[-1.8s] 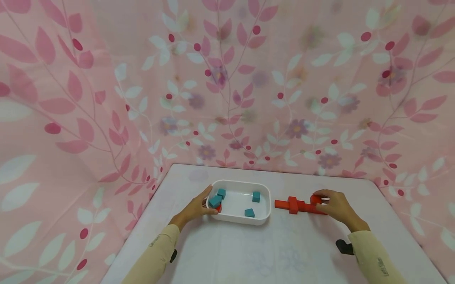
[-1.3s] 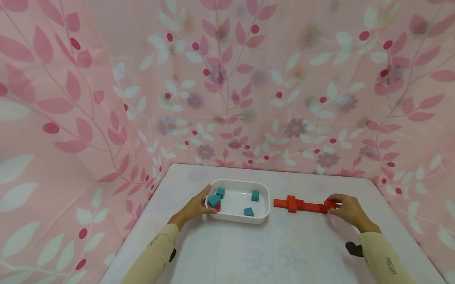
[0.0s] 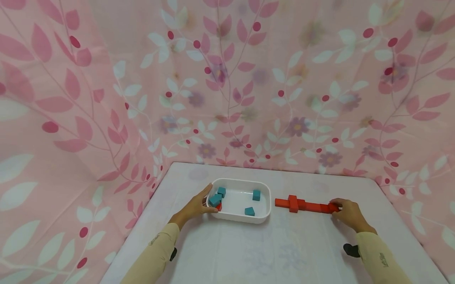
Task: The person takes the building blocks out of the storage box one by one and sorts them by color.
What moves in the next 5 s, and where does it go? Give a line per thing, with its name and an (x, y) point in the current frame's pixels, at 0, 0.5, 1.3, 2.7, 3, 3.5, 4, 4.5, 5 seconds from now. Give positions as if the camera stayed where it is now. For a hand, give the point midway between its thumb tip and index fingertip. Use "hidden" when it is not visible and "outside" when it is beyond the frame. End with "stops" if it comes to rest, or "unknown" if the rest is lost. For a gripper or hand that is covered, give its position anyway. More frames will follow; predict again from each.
red block: (220, 207) (220, 207) (220, 207) (221, 204) (222, 204) (227, 206) (239, 201) (264, 194) (308, 193)
right hand: (331, 211) (314, 196) (238, 200) (216, 207) (216, 206) (225, 206) (238, 202) (263, 195) (309, 195)

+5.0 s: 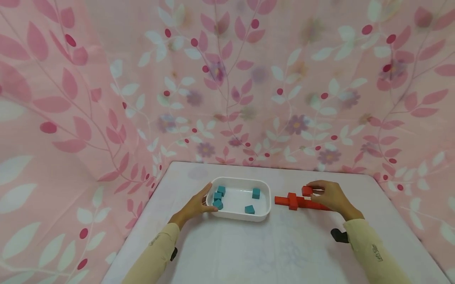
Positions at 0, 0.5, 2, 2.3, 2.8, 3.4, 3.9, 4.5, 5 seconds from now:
red block: (307, 191) (339, 197) (343, 206) stops
right hand: (309, 192) (339, 200) (341, 209) (341, 208) (319, 187) (266, 190) (251, 193) (251, 196) (250, 191)

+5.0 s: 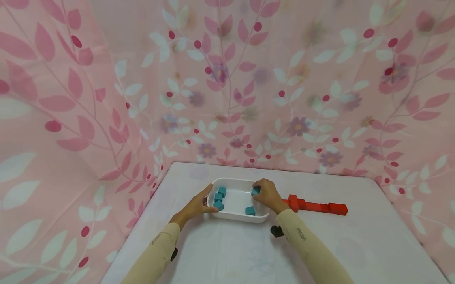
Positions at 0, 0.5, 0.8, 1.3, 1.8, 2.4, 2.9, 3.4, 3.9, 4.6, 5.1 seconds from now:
teal cube: (256, 191) (268, 187) (278, 196) (283, 210) (283, 217) (284, 219) stops
right hand: (251, 192) (265, 188) (274, 197) (279, 211) (280, 217) (280, 219) (280, 220) (278, 215) (254, 205) (244, 210) (244, 212)

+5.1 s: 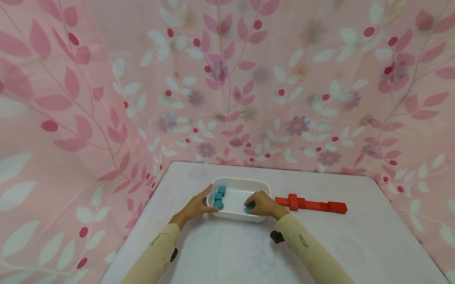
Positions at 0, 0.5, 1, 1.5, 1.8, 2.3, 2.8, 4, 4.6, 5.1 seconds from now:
teal block: (250, 208) (255, 203) (276, 202) (293, 212) (296, 214) (295, 218) (293, 219) stops
right hand: (244, 211) (250, 203) (272, 203) (288, 213) (290, 215) (290, 219) (288, 221) (281, 216) (248, 197) (232, 193)

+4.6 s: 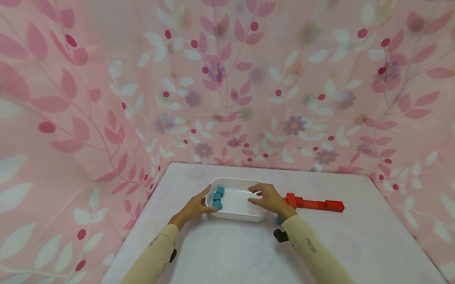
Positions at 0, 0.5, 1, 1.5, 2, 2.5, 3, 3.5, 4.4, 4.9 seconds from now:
teal cube: (220, 191) (220, 191) (220, 191) (220, 191) (220, 192) (226, 190) (246, 195) (281, 200) (300, 216) (299, 220)
right hand: (246, 196) (230, 193) (224, 194) (221, 194) (220, 193) (226, 191) (245, 196) (282, 202) (300, 217) (298, 222)

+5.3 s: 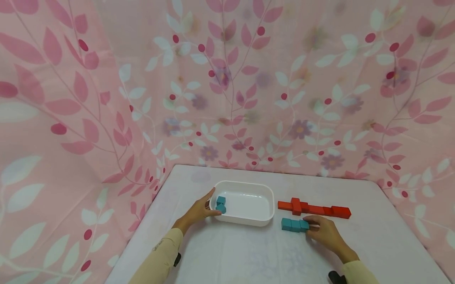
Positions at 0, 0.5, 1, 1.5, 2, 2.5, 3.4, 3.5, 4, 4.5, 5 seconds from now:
teal cube: (221, 200) (221, 200) (221, 200) (221, 200) (221, 200) (221, 200) (224, 200) (225, 199) (226, 198) (230, 198) (241, 196)
right hand: (304, 227) (303, 222) (285, 211) (250, 201) (225, 198) (219, 201) (220, 200) (221, 200) (223, 199) (228, 198) (238, 198)

